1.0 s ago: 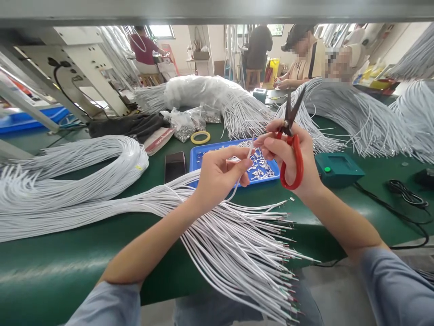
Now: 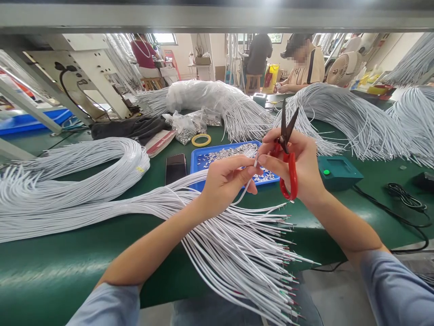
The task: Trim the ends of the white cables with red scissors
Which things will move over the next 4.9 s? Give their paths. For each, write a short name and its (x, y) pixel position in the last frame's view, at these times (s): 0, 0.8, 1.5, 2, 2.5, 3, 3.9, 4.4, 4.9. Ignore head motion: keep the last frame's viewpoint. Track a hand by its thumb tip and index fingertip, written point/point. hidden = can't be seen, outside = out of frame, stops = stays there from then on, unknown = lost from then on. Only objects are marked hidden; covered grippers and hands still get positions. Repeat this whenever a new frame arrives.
red-handled scissors: (286, 150) (284, 161) (284, 161) (283, 155) (261, 155) (258, 158) (263, 158) (277, 157) (277, 155)
white cable: (248, 183) (250, 166) (239, 188) (237, 188) (227, 186) (229, 191) (232, 183) (237, 189) (239, 188)
left hand: (263, 170)/(266, 175) (266, 171)/(255, 172) (267, 173)/(257, 175) (260, 165)/(254, 168) (240, 152)/(243, 151) (243, 157)/(250, 156) (242, 150)/(242, 157) (255, 162)/(255, 165) (255, 161)/(253, 166)
right hand: (254, 162)/(264, 145) (257, 162)/(264, 153) (252, 164)/(263, 153) (255, 156)/(263, 146) (250, 161)/(246, 149) (251, 165)/(243, 152) (255, 164)/(248, 157) (251, 156)/(257, 148) (255, 156)/(255, 146)

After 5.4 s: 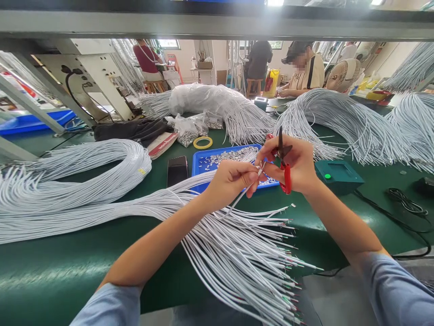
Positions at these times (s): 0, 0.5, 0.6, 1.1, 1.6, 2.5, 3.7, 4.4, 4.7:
red-handled scissors: (283, 163) (281, 155) (268, 150) (264, 156) (271, 137) (283, 133) (281, 155) (280, 157) (279, 160)
white cable: (243, 192) (248, 192) (262, 198) (278, 218) hidden hidden hidden hidden hidden
white cable: hidden hidden hidden hidden (221, 174) (268, 189) (251, 166) (246, 172) (251, 165)
left hand: (267, 174)/(259, 189) (265, 179)/(268, 192) (280, 199)/(273, 209) (289, 227)/(289, 227) (225, 174)/(227, 176) (275, 189)/(275, 194) (264, 169)/(257, 171) (260, 164)/(253, 176) (260, 163)/(253, 176)
right hand: (261, 165)/(260, 156) (254, 155)/(260, 147) (255, 152)/(253, 144) (265, 158)/(259, 155) (263, 143)/(263, 140) (263, 138)/(269, 131) (252, 163)/(263, 149) stops

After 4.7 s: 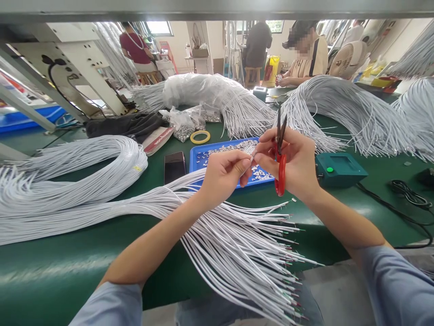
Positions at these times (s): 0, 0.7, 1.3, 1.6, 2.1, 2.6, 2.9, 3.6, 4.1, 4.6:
red-handled scissors: (279, 156) (267, 152) (258, 158) (259, 160) (263, 153) (287, 161) (284, 167) (293, 150) (285, 159) (267, 140)
white cable: (250, 161) (240, 156) (237, 158) (237, 157) (225, 148) (252, 163) (254, 164) (250, 157) (252, 161) (258, 177)
left hand: (259, 160)/(252, 173) (242, 150)/(247, 158) (241, 154)/(248, 166) (241, 154)/(249, 167) (231, 142)/(237, 153) (256, 165)/(256, 171) (259, 166)/(254, 170) (250, 159)/(251, 170) (250, 160)/(253, 170) (261, 175)/(259, 182)
right hand: (252, 160)/(260, 146) (248, 159)/(248, 142) (246, 166)/(241, 150) (245, 169)/(239, 152) (248, 161)/(246, 146) (255, 163)/(259, 146) (257, 164)/(263, 154) (262, 152)/(269, 141) (257, 159)/(268, 153) (253, 143)/(257, 136)

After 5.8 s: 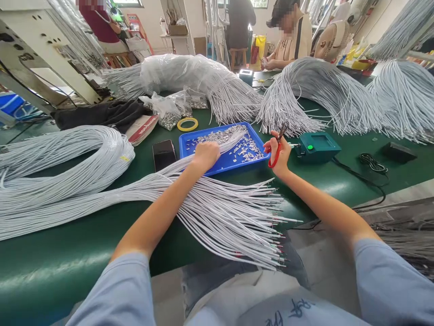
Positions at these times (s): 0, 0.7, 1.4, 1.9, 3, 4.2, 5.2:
red-handled scissors: (277, 145) (280, 137) (267, 146) (267, 147) (264, 148) (255, 157) (253, 159)
white cable: (212, 152) (262, 146) (245, 172) (244, 169) (244, 170) (237, 172) (237, 174)
left hand: (216, 153)/(214, 151) (262, 156)/(261, 165) (254, 162)/(253, 161) (253, 160)/(251, 163) (252, 163)/(252, 167) (246, 151)/(245, 156) (250, 156)/(249, 159)
right hand: (271, 137)/(267, 133) (267, 135)/(269, 130) (252, 153)/(257, 143) (253, 155)/(254, 146) (249, 157)/(253, 148) (249, 161)/(246, 153) (249, 166)/(244, 158)

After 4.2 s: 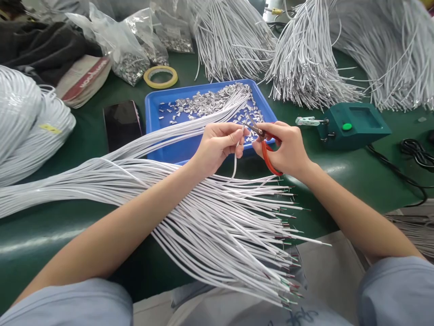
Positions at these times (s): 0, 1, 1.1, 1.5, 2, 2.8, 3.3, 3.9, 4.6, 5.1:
red-handled scissors: (263, 138) (261, 143) (261, 141) (284, 130) (282, 133) (288, 126) (282, 131) (285, 127) (292, 120) (285, 126)
white cable: (235, 164) (234, 168) (233, 168) (240, 161) (246, 166) (248, 166) (247, 165) (244, 162) (244, 161) (246, 165)
left hand: (252, 130)/(249, 138) (260, 141)/(256, 143) (257, 136)/(253, 141) (258, 139)/(255, 144) (268, 153)/(259, 152) (268, 152)/(258, 157) (268, 151)/(262, 156) (263, 143)/(255, 145) (264, 140)/(257, 144) (268, 151)/(257, 151)
right hand: (254, 145)/(250, 131) (253, 152)/(246, 139) (254, 150)/(247, 135) (258, 135)/(264, 123) (256, 138)/(257, 128) (263, 140)/(272, 126) (258, 144)/(263, 129) (260, 129)/(273, 122) (268, 118)/(281, 113) (262, 133)/(268, 125)

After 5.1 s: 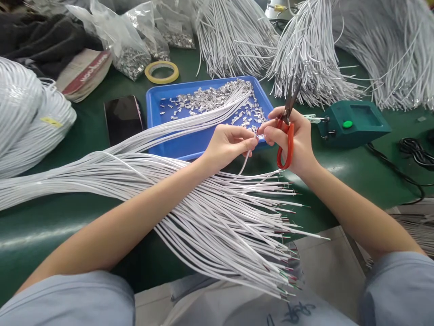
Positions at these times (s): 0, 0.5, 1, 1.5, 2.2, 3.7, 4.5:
white cable: (246, 159) (245, 157) (247, 159) (246, 162) (244, 164) (242, 164) (243, 168)
right hand: (263, 128)/(269, 120) (260, 129)/(273, 118) (256, 133)/(265, 124) (258, 136)/(263, 125) (253, 139)/(268, 131) (251, 144)/(269, 130) (250, 143)/(269, 127)

